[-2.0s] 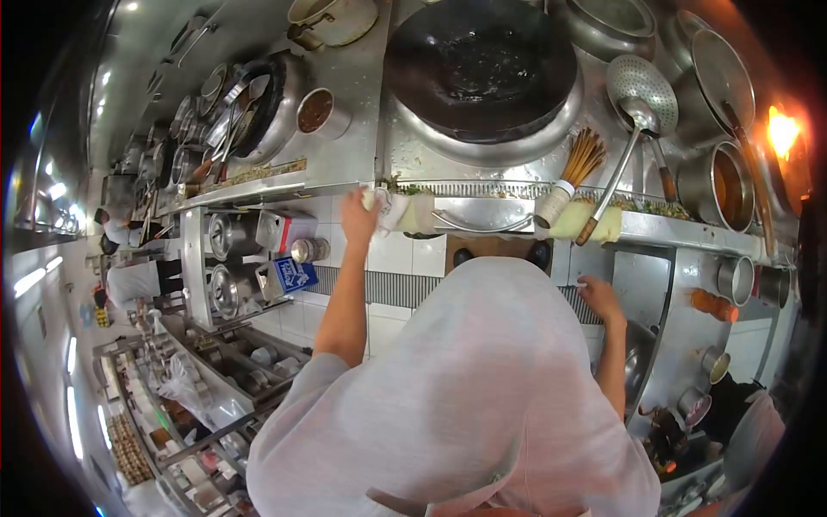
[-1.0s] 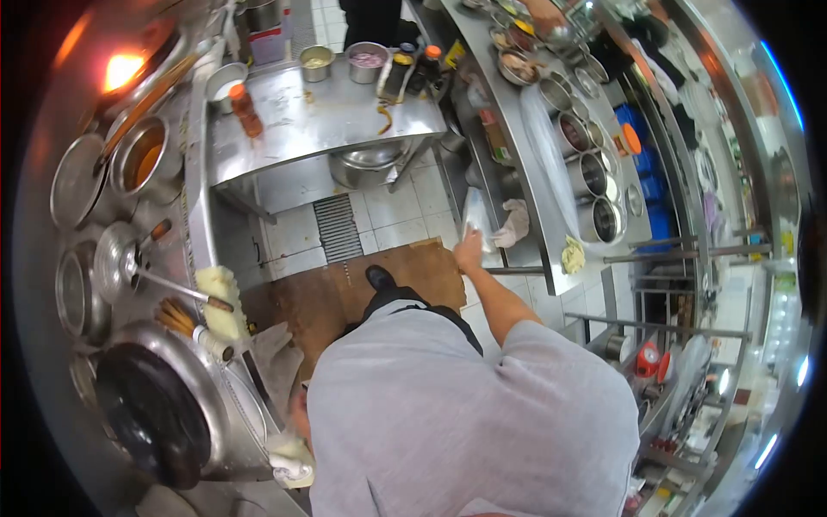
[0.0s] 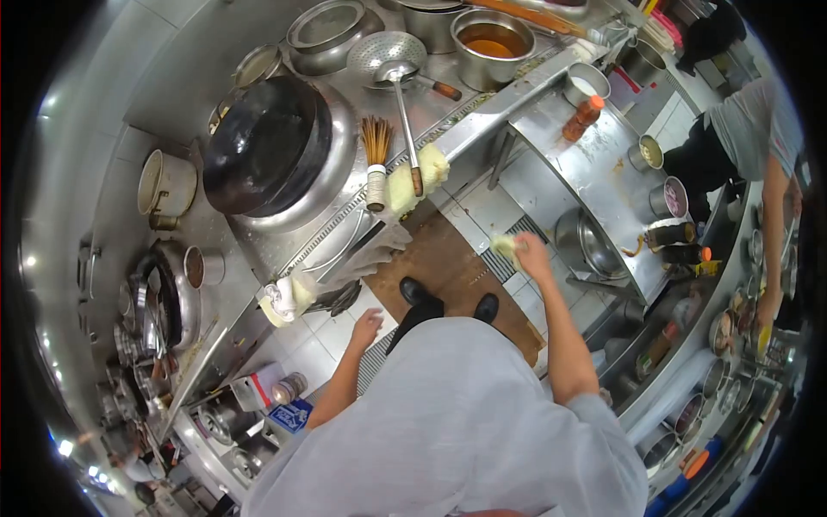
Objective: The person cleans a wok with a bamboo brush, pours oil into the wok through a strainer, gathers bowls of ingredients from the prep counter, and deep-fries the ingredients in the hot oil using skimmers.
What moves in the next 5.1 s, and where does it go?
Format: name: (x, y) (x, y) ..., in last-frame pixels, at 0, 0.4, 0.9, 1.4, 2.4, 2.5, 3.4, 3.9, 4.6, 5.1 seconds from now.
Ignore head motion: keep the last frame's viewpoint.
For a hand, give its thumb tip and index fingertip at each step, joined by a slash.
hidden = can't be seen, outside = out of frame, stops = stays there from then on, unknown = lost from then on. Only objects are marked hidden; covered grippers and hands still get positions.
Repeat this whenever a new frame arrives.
bamboo brush: (376, 163) (376, 163) (376, 163) (376, 163) (376, 163) (376, 163) (376, 163) (371, 155) (257, 141) (241, 163)
small yellow rag: (504, 244) (439, 141) (505, 97) (566, 155) (658, 291) (645, 287) (623, 382) hidden hidden hidden
left hand: (383, 317)/(383, 309) (349, 358)/(350, 352) (350, 339)/(348, 332) (372, 255)/(373, 248) (346, 308)/(345, 301) (362, 306)/(362, 298) (396, 322)/(395, 315) (362, 359)/(364, 355) (269, 288)/(271, 288) (288, 336)/(286, 335)
right hand: (517, 246)/(519, 238) (445, 145)/(448, 139) (510, 99)/(508, 102) (510, 219)/(512, 214) (663, 285)/(661, 285) (643, 285)/(645, 283) (540, 319)/(538, 306) (360, 185)/(372, 157) (258, 140)/(249, 126) (235, 154)/(234, 149)

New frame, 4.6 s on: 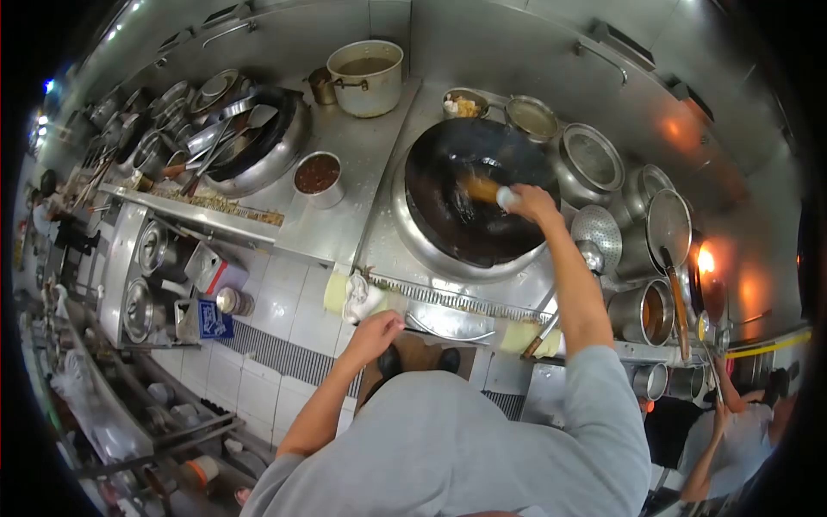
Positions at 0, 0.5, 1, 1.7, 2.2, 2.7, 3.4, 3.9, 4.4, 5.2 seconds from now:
black wok: (481, 190) (481, 190) (481, 190) (481, 190) (481, 190) (480, 192) (486, 223) (505, 216) (493, 195) (492, 187)
bamboo brush: (494, 193) (470, 192) (461, 181) (539, 203) (497, 246) (570, 228) (488, 287) (575, 221) (556, 254) (599, 200)
left hand: (401, 324)/(399, 322) (358, 356)/(356, 353) (349, 363)/(347, 359) (331, 375)/(330, 372) (432, 327)/(434, 319) (472, 265)/(459, 266) (495, 293)/(481, 293) (505, 267)/(489, 268) (487, 271)/(488, 265) (455, 280)/(459, 273)
right hand: (511, 210)/(513, 185) (495, 201)/(487, 183) (471, 200)/(479, 178) (543, 219)/(551, 193) (517, 262)/(514, 243) (577, 267)/(591, 237) (524, 322)/(516, 291) (577, 244)/(593, 225) (556, 271)/(575, 262) (577, 219)/(607, 216)

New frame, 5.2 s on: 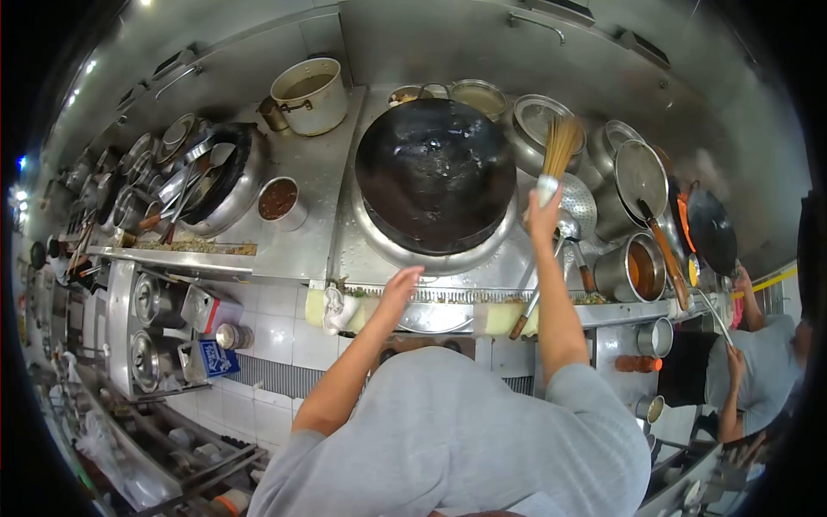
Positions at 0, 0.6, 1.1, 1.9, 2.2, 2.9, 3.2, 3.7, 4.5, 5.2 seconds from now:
black wok: (435, 176) (406, 207) (423, 209) (407, 204) (411, 199) (427, 209) (430, 210) (421, 209) (425, 206) (439, 188)
bamboo brush: (554, 165) (468, 219) (426, 176) (481, 244) (461, 268) (408, 194) (414, 182) (478, 220) (507, 243) (518, 241)
left hand: (417, 274)/(421, 267) (342, 234)/(351, 256) (376, 243)/(370, 266) (352, 207)/(344, 232) (350, 195)/(341, 221) (379, 232)/(373, 257) (388, 252)/(377, 275) (378, 245)/(369, 266) (368, 215)/(363, 239) (384, 227)/(389, 241)
right hand: (532, 189)/(564, 179) (481, 267)/(499, 227) (414, 201)/(438, 185) (469, 277)/(491, 256) (471, 299)/(483, 271) (421, 238)/(439, 200) (416, 216)/(427, 201) (461, 235)/(478, 231) (511, 283)/(527, 258) (500, 254)/(510, 255)

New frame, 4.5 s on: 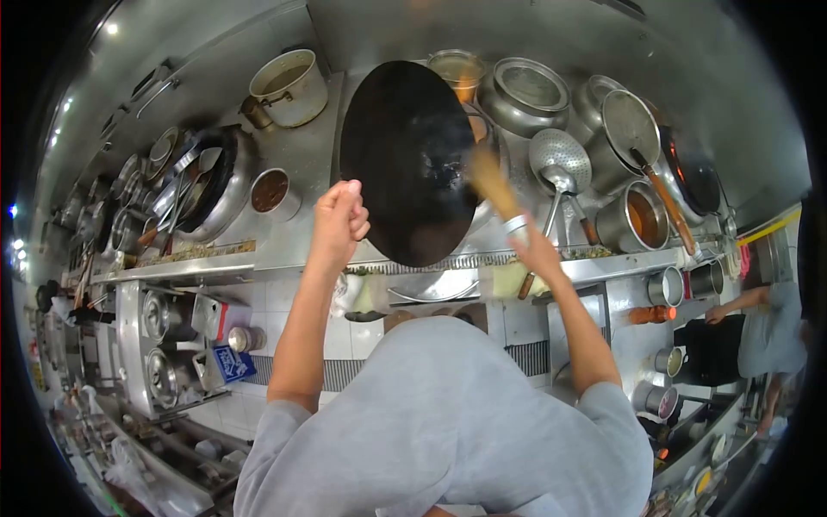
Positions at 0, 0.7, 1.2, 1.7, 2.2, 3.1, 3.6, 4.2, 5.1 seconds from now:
black wok: (408, 163) (424, 151) (441, 145) (429, 147) stops
bamboo brush: (501, 199) (513, 199) (506, 239) (603, 204) (464, 155) (384, 164) (526, 197) (500, 247) (500, 247)
left hand: (352, 178)/(350, 203) (375, 196)/(381, 209) (414, 199)/(424, 200) (420, 228)/(419, 200) (424, 233)/(425, 200) (352, 340)/(338, 319) (337, 282)/(337, 266) (426, 267)/(434, 253) (451, 249)/(458, 217)
right hand: (510, 238)/(524, 211) (496, 212)/(508, 213) (499, 253)/(521, 248) (564, 223)/(573, 218) (473, 203)/(486, 191) (406, 165)/(417, 151) (501, 215)/(517, 213) (520, 288)/(524, 283) (504, 382)/(512, 377)

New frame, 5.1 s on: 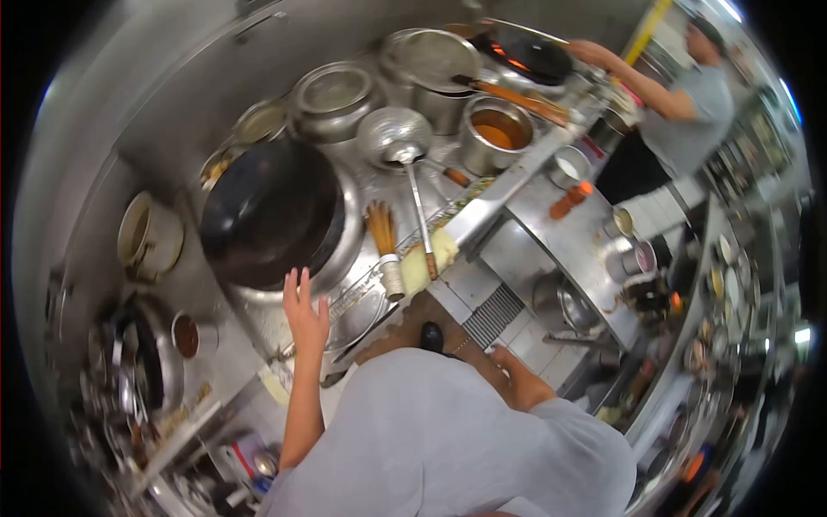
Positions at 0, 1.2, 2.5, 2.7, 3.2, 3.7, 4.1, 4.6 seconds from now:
large mesh strainer with wooden handle: (463, 79) (463, 79) (463, 79) (462, 81) (452, 88) (455, 84) (370, 78) (199, 178)
small mesh strainer with metal handle: hidden hidden hidden hidden hidden hidden (311, 96) (137, 230)
left hand: (325, 295)/(309, 267) (520, 432)/(528, 427) (436, 334)/(440, 324) (422, 318)/(425, 310) (434, 283)/(434, 277) (402, 311)/(400, 298) (364, 293)/(361, 271) (181, 241)/(183, 232)
right hand: (484, 350)/(488, 340) (518, 445)/(517, 445) (539, 195)/(545, 171) (548, 117)/(552, 102) (532, 113)/(530, 107) (465, 104)/(468, 109) (376, 130)/(377, 137) (183, 279)/(187, 269)

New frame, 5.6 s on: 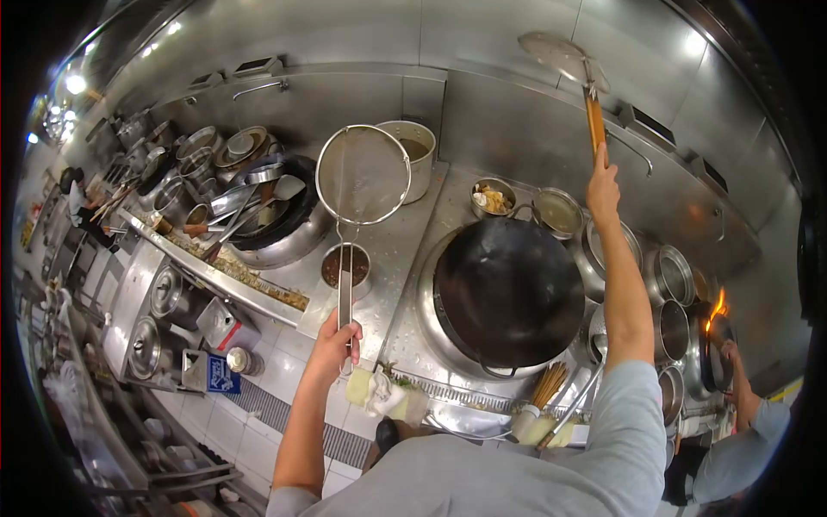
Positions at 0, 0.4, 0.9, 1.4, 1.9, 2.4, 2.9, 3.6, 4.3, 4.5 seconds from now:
large mesh strainer with wooden handle: (585, 81) (587, 113) (671, 179) (703, 253) (653, 283) (468, 327) (379, 242) (514, 320) (526, 301) (528, 302)
small mesh strainer with metal handle: (360, 187) (388, 181) (536, 28) (564, 77) (516, 216) (479, 300) (394, 226) (538, 307) (549, 283) (548, 284)
left hand: (357, 323)/(355, 298) (374, 315)/(372, 292) (473, 91)/(479, 67) (533, 116)/(539, 119) (465, 297)/(456, 280) (472, 346)/(487, 368) (364, 347)/(360, 318) (471, 378)/(472, 376) (522, 374)/(515, 360) (522, 371)/(515, 361)
right hand: (599, 170)/(602, 142) (595, 142)/(593, 138) (643, 283)/(655, 261) (658, 346)/(673, 329) (615, 383)/(627, 363) (477, 391)/(470, 384) (468, 448)/(470, 434) (610, 394)/(618, 382) (688, 353)/(688, 359) (684, 353)/(684, 358)

